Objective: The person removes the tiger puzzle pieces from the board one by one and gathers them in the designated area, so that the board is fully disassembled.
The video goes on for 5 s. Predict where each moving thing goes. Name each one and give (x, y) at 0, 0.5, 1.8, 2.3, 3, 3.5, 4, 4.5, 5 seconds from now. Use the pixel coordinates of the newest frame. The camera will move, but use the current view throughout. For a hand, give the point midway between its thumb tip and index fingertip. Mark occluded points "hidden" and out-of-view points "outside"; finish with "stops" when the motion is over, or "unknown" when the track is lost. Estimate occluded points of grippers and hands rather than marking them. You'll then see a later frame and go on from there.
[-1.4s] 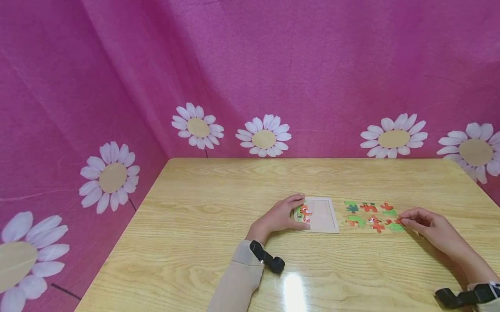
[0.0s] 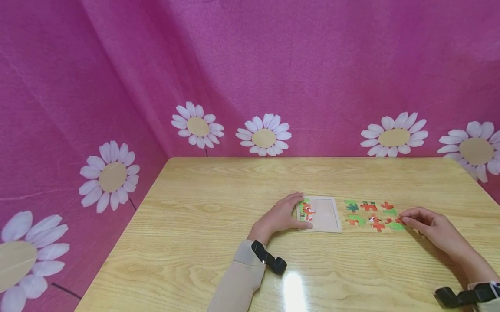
right hand: (397, 214) (397, 213) (321, 205) (309, 204) stops

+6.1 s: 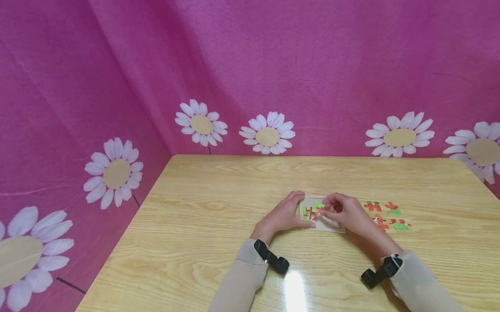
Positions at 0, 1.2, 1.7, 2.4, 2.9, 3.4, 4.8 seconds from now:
green and orange corner puzzle piece: (318, 208) (340, 222) (351, 230) (362, 237) (364, 239) (364, 239) (365, 245)
right hand: (322, 206) (342, 221) (353, 228) (364, 235) (367, 236) (366, 236) (348, 224)

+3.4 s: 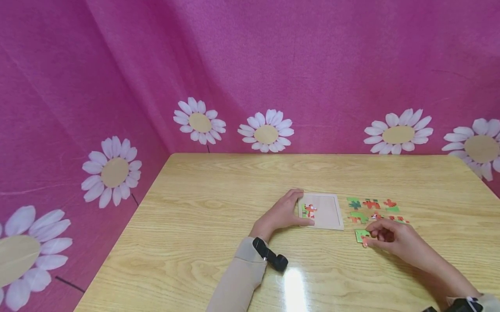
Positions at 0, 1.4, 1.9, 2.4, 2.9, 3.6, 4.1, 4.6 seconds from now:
right hand: (364, 233) (346, 221) (329, 212) (314, 209) (312, 207) (313, 207) stops

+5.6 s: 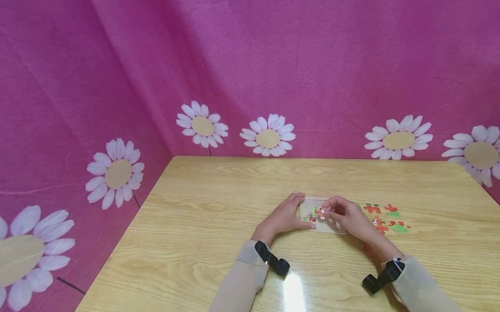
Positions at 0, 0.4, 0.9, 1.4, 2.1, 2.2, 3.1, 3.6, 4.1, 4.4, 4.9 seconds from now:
orange, white and green edge puzzle piece: (318, 213) (324, 214) (330, 217) (340, 221) (357, 226) (359, 227) (378, 234) (384, 237) stops
right hand: (323, 207) (327, 210) (334, 212) (342, 215) (361, 221) (363, 221) (381, 228) (388, 231) stops

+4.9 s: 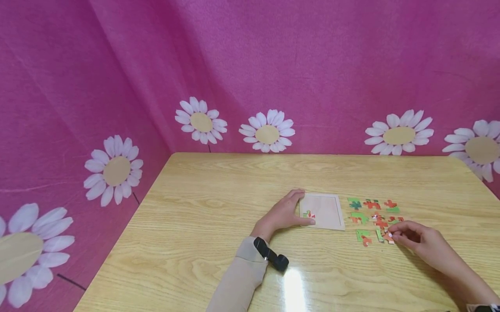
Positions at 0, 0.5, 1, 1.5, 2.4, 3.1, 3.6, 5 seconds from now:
green corner puzzle piece with red and white patch: (309, 216) (309, 216) (309, 216) (309, 216) (310, 217) (310, 217) (310, 217) (319, 216)
right hand: (386, 229) (381, 226) (361, 224) (335, 216) (313, 211) (312, 213) (313, 212) (320, 210)

